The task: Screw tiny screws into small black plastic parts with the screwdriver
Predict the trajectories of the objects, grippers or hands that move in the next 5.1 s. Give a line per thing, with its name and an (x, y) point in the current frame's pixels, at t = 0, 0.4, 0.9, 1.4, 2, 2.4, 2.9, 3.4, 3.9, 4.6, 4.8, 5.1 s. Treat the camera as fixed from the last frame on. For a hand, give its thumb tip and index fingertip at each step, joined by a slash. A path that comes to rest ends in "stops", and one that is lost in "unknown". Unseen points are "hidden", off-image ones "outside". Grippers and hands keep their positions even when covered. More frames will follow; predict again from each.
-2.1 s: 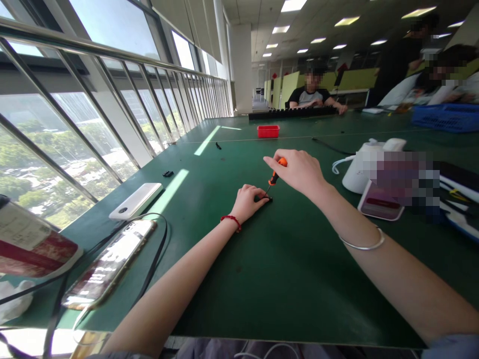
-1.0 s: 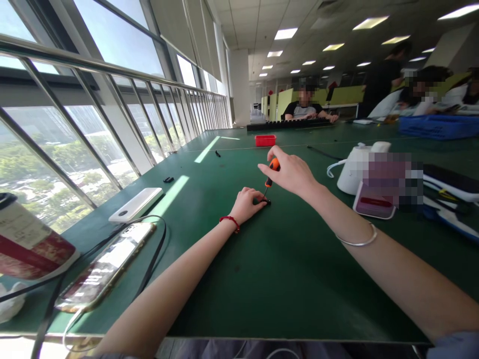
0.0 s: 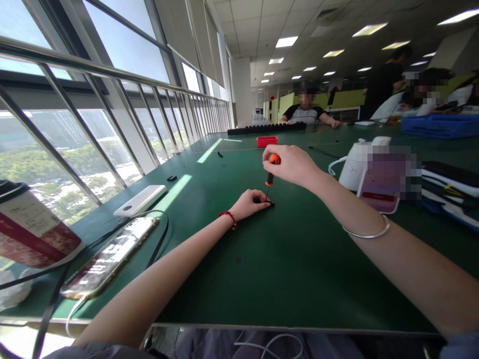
orange and black screwdriver: (271, 174) (271, 175) (271, 175) (269, 177) (281, 200) (280, 202) (282, 200) (280, 201) (285, 193) (282, 198) stops
small black plastic part: (269, 203) (269, 204) (269, 203) (269, 203) (272, 205) (271, 206) (272, 204) (273, 206) (272, 209) (177, 196) stops
left hand: (271, 205)/(263, 206) (272, 206)/(264, 206) (270, 204)/(264, 207) (270, 205)/(264, 207) (269, 206)/(270, 205) (269, 205)/(270, 205) (270, 205)/(270, 204) (272, 208)/(269, 207) (271, 213)/(270, 212) (180, 196)/(175, 195) (176, 193)/(171, 192) (177, 194)/(170, 193)
right hand: (263, 164)/(266, 166) (264, 162)/(267, 165) (265, 167)/(268, 166) (258, 171)/(264, 180) (277, 209)/(276, 205) (276, 209)/(275, 206) (277, 208)/(275, 203) (277, 206)/(274, 205) (280, 199)/(278, 200) (279, 204)/(276, 205) stops

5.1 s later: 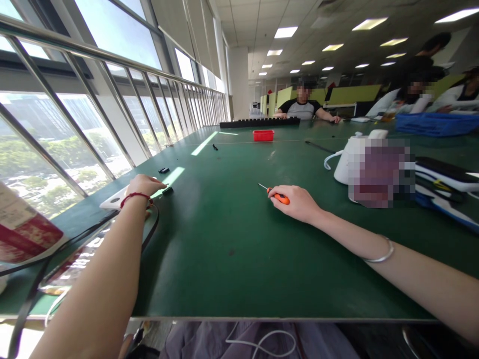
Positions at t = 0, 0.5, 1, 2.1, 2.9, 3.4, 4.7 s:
orange and black screwdriver: (275, 194) (275, 195) (275, 196) (300, 182) (294, 194) stops
small black plastic part: (168, 190) (168, 190) (168, 190) (262, 194) (262, 200) stops
left hand: (169, 187)/(161, 186) (168, 189)/(162, 188) (167, 190)/(163, 189) (258, 196)/(260, 195) (262, 202)/(264, 202) stops
right hand: (273, 200)/(269, 201) (273, 201)/(269, 201) (273, 201)/(268, 201) (289, 182)/(287, 185) (287, 190)/(288, 200) (285, 190)/(287, 198) (280, 196)/(288, 182)

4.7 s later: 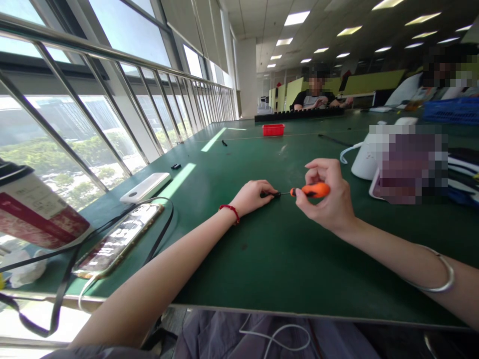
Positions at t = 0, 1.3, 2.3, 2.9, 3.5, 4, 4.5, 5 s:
orange and black screwdriver: (308, 190) (305, 197) (303, 190) (308, 193) (306, 181) (308, 192) (306, 189) (309, 180)
right hand: (295, 190)/(304, 175) (292, 193)/(301, 174) (293, 191)/(300, 175) (292, 190)/(300, 183) (295, 185)/(305, 170) (292, 187)/(301, 178) (295, 187)/(302, 177) (299, 178)/(311, 163)

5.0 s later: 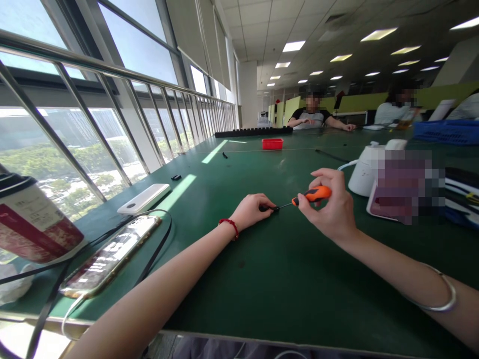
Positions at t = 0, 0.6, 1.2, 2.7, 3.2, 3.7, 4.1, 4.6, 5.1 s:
orange and black screwdriver: (308, 197) (283, 172) (284, 172) (288, 174) stops
right hand: (298, 195)/(309, 181) (275, 156)/(284, 166) (278, 161)/(284, 164) (281, 165)/(285, 167) (277, 164)/(287, 169) (282, 167)/(284, 166) (280, 164)/(285, 167) (280, 169)/(283, 166) (277, 163)/(285, 169)

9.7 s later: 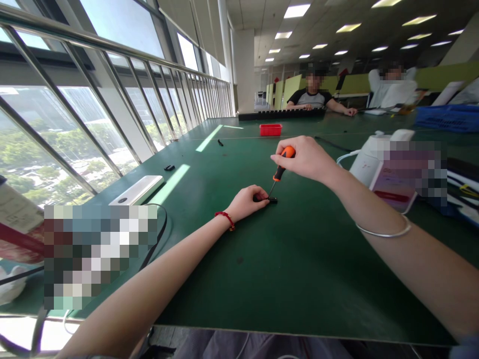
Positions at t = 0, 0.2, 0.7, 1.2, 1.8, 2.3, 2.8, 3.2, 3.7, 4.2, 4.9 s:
right hand: (273, 159)/(279, 164) (274, 160)/(280, 164) (279, 161)/(284, 162) (280, 157)/(280, 155) (280, 160)/(283, 159) (280, 155)/(284, 155) (283, 155)/(284, 156) (281, 160)/(283, 156) (280, 155)/(285, 159) (281, 154)/(280, 151) (282, 156)/(283, 156)

